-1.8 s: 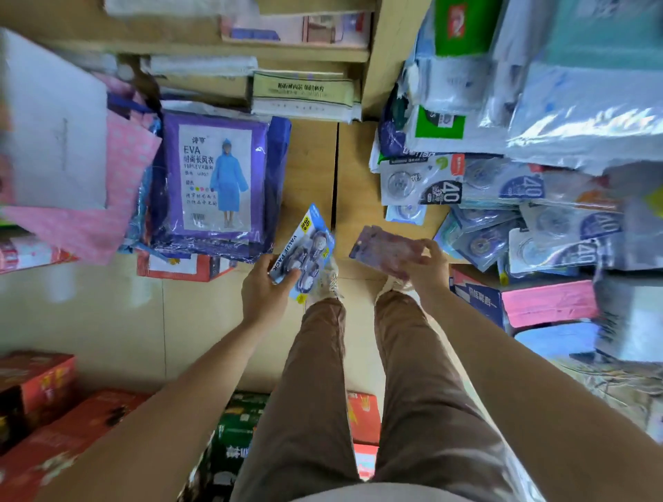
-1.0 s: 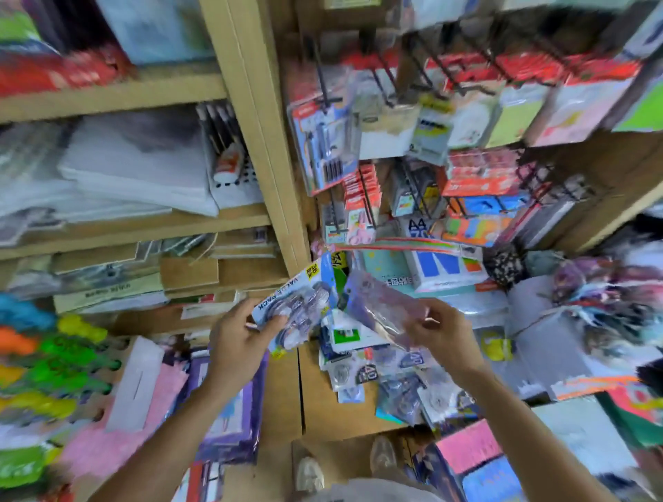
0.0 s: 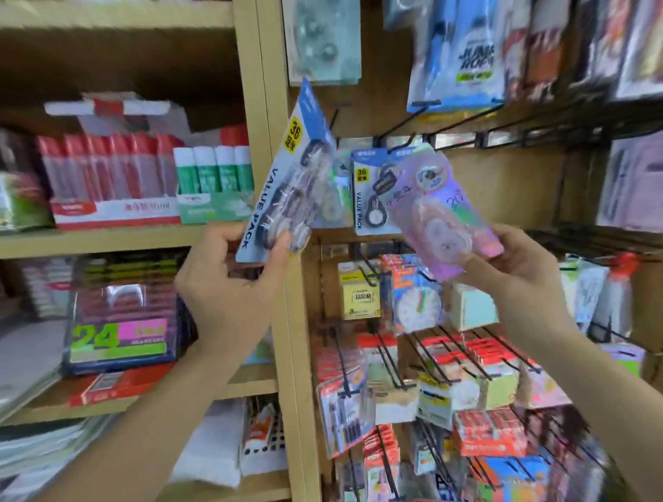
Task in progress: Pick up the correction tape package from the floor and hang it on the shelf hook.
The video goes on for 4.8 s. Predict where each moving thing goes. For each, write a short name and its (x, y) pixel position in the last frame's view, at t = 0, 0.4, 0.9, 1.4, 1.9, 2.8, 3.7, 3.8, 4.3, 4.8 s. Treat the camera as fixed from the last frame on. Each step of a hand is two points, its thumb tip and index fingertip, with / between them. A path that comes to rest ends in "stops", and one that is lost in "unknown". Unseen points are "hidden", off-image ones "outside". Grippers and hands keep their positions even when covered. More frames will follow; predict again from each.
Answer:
pink correction tape pack: (437, 215) (394, 184) (378, 177) (371, 182) (332, 187) stops
blue correction tape value pack: (293, 178) (297, 150) (280, 179) (294, 218) (316, 265) (323, 253) (431, 209) (422, 205) (410, 186) (413, 194)
left hand: (277, 235)/(257, 241) (286, 193)/(269, 204) (275, 213)/(254, 223) (283, 220)/(269, 222) (310, 242)/(297, 233) (301, 234)/(287, 210) (310, 229)/(310, 185) (309, 230)/(309, 186) (306, 230)/(300, 188) (295, 230)/(299, 195)
right hand: (459, 256)/(466, 240) (416, 216)/(423, 197) (399, 204)/(401, 186) (386, 200)/(388, 188) (376, 207)/(376, 163) (374, 234)/(366, 226) (434, 188)/(435, 170) (429, 183)/(432, 169) (423, 159)/(424, 148) (428, 166)/(429, 156)

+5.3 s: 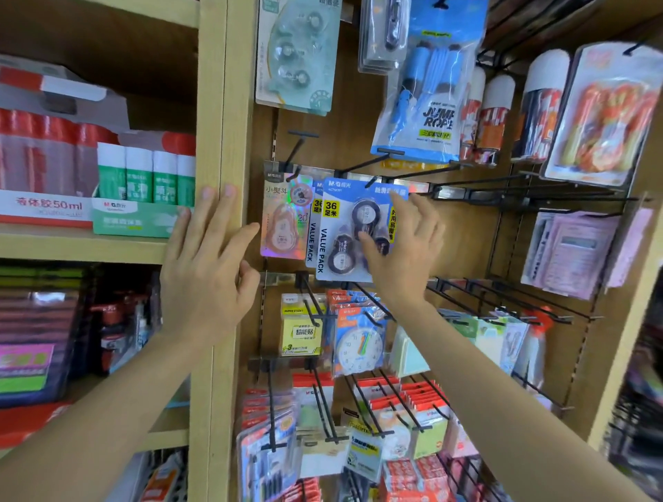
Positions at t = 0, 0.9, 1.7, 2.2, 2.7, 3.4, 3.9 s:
blue correction tape value pack: (359, 231) (342, 225) (325, 295) hidden hidden hidden hidden
left hand: (235, 257)/(246, 222) (236, 259)/(247, 225) outside outside outside outside outside
right hand: (365, 229)/(395, 195) (323, 246)/(333, 204) outside outside outside outside outside

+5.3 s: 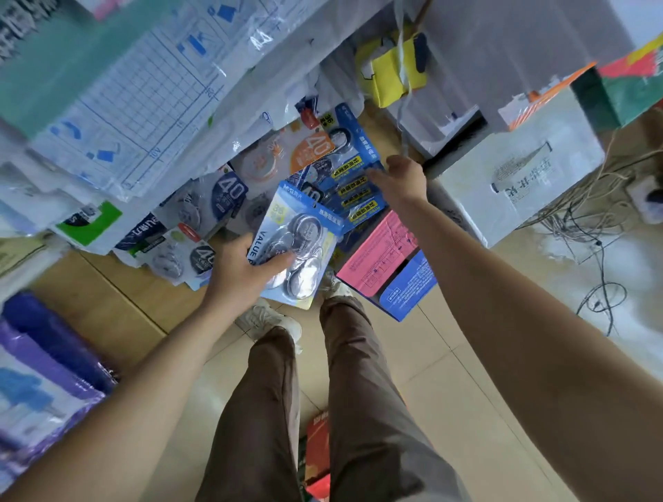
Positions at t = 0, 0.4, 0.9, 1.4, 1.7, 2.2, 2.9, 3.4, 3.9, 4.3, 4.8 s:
blue correction tape value pack: (295, 244) (277, 256) (268, 261) (231, 296) hidden hidden hidden hidden hidden hidden hidden
blue correction tape value pack: (338, 148) (337, 140) (345, 140) (367, 184) (231, 309) hidden hidden hidden hidden hidden hidden
left hand: (292, 257)/(282, 248) (278, 269)/(269, 259) (271, 273)/(260, 264) (241, 305)/(222, 289) outside unknown
right hand: (363, 167)/(377, 169) (356, 154)/(371, 146) (366, 162)/(380, 146) (417, 208)/(416, 191) (365, 300)/(376, 269) unknown

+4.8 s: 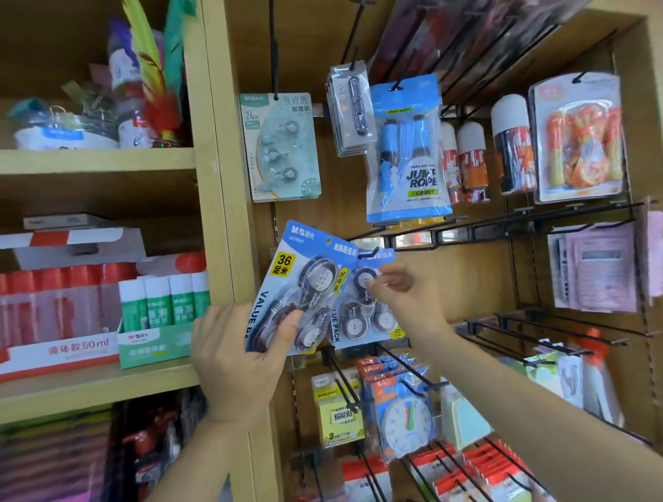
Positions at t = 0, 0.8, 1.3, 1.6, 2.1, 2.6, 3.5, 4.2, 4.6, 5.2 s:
blue correction tape value pack: (302, 291) (381, 296) (376, 299) (368, 300) (369, 300) (359, 306) stops
blue correction tape value pack: (365, 300) (330, 305) (330, 305) hidden hidden hidden hidden hidden hidden hidden
left hand: (291, 308)/(261, 322) (275, 315)/(268, 286) (274, 314)/(267, 290) (271, 316)/(267, 295) (272, 321)/(270, 305) (340, 465)/(338, 437) unknown
right hand: (367, 282)/(380, 271) (392, 283)/(388, 273) (388, 283)/(389, 274) (374, 281)/(374, 277) (380, 286)/(401, 276) (427, 413)/(420, 400) outside outside outside outside

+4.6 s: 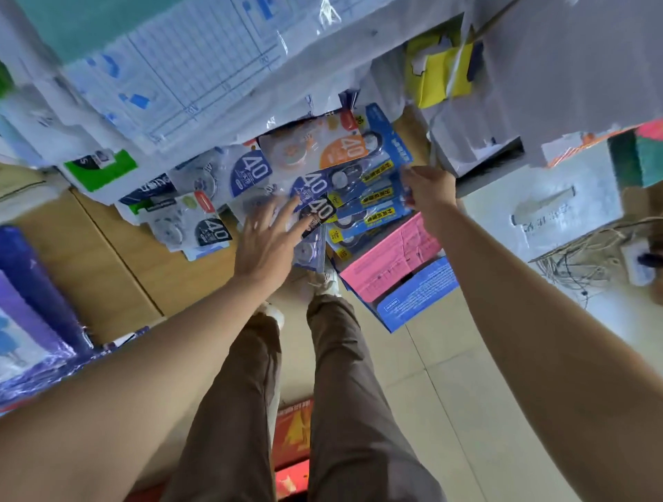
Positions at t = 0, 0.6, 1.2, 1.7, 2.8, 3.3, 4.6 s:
blue correction tape value pack: (367, 202) (405, 192) (325, 264) (269, 278) (83, 326) hidden hidden
blue correction tape value pack: (368, 155) (368, 155) (368, 155) (361, 148) (333, 270) hidden hidden
left hand: (284, 248)/(303, 214) (308, 242)/(298, 216) (319, 271)/(287, 272) (266, 290)/(241, 299) (46, 390)/(35, 357) unknown
right hand: (398, 169)/(402, 184) (451, 197)/(450, 196) (388, 226)/(386, 217) (391, 160)/(404, 146) (387, 243)/(407, 286) unknown

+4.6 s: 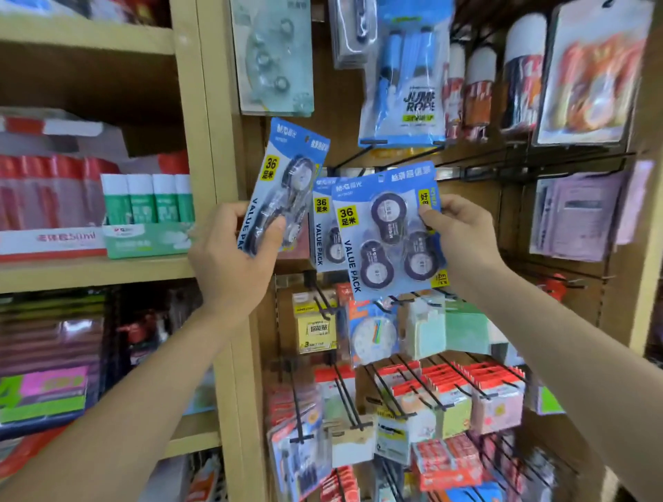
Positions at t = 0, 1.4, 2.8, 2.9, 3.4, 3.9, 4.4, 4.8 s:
blue correction tape value pack: (284, 189) (295, 204) (369, 226) (369, 226) (362, 223) (361, 228) (354, 229) (354, 241)
blue correction tape value pack: (390, 233) (311, 227) (311, 227) (311, 227) (311, 227) (311, 227) hidden hidden
left hand: (273, 218)/(252, 218) (274, 225)/(256, 211) (241, 240)/(247, 221) (241, 241)/(246, 223) (240, 241)/(246, 228) (240, 243)/(246, 231) (241, 244)/(247, 239) (256, 308)/(263, 279)
right hand: (421, 209)/(419, 209) (320, 216)/(340, 197) (384, 204)/(394, 194) (383, 202)/(394, 191) (378, 201)/(386, 196) (372, 201)/(378, 201) (362, 235)/(382, 207) (353, 327)/(345, 309)

